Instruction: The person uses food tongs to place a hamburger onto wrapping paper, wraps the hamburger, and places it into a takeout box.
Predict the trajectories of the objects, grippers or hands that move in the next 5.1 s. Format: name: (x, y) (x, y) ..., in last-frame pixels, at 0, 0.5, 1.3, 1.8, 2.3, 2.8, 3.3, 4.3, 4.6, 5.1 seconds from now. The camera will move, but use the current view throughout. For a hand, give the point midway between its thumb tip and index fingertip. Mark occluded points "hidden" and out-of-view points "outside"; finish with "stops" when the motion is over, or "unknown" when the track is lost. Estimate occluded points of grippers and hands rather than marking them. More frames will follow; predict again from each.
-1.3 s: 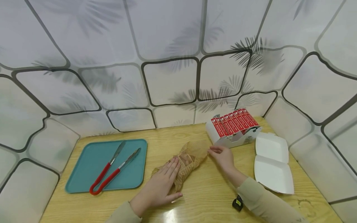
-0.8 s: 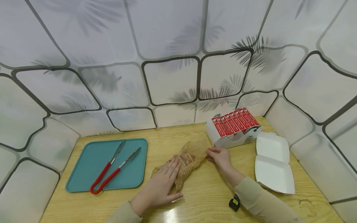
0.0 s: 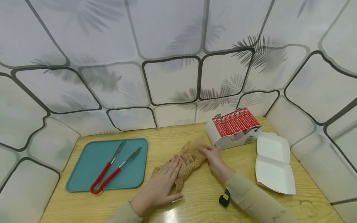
hamburger in brown wrapping paper: (183, 165) (183, 165) (183, 165) (181, 166) (179, 170) (178, 170) (177, 172) (177, 173) stops
right hand: (198, 146) (198, 144) (194, 142) (187, 147) (179, 155) (178, 159) (178, 163) (178, 172) stops

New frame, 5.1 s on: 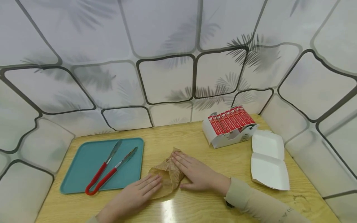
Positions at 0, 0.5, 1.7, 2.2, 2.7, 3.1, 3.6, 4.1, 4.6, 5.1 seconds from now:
hamburger in brown wrapping paper: (171, 173) (171, 173) (174, 170) (175, 169) stops
left hand: (158, 189) (155, 186) (168, 164) (172, 159) (175, 155) stops
right hand: (175, 171) (175, 172) (177, 172) (178, 171) (177, 171) (177, 171) (180, 168) (182, 162) stops

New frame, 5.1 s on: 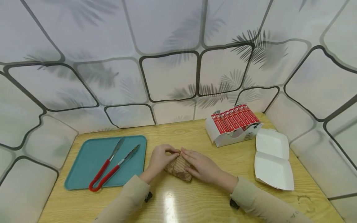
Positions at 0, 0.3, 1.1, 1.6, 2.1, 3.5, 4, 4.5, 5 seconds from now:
left hand: (179, 153) (178, 151) (182, 169) (182, 171) (183, 173) (184, 174) unknown
right hand: (183, 160) (183, 161) (183, 161) (182, 156) (185, 152) (212, 114) stops

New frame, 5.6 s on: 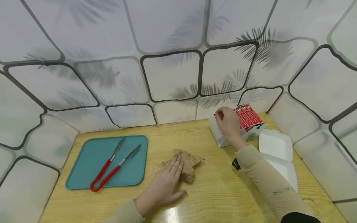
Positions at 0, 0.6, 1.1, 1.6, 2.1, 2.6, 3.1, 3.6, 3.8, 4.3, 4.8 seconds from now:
red sticker label: (219, 118) (208, 117) (197, 133) (186, 146) (183, 152) (184, 152) (184, 154) (183, 156) (183, 156) (179, 155) (178, 154)
right hand: (216, 114) (203, 114) (192, 125) (180, 138) (177, 144) (178, 146) (177, 148) (177, 149) (177, 151) stops

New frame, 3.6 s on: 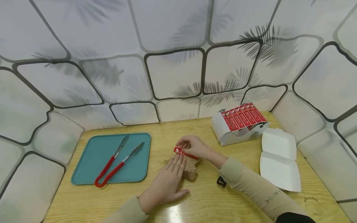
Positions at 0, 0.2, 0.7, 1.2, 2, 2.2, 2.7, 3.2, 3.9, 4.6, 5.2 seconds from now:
right hand: (180, 147) (180, 148) (178, 151) (180, 151) (187, 159) (186, 159) (189, 159) (194, 158) (189, 158) (192, 156) (222, 152)

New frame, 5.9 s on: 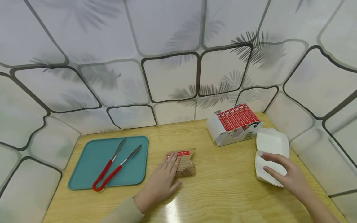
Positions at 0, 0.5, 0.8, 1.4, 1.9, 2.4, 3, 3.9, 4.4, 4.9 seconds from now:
white clamshell takeout box: (273, 156) (273, 156) (273, 156) (274, 155) (274, 149) (278, 138) (265, 127) (223, 144) (208, 151) (202, 152)
right hand: (262, 161) (268, 173) (269, 179) (268, 183) (274, 170) (280, 162) (263, 162) (225, 180) (210, 181) (205, 182)

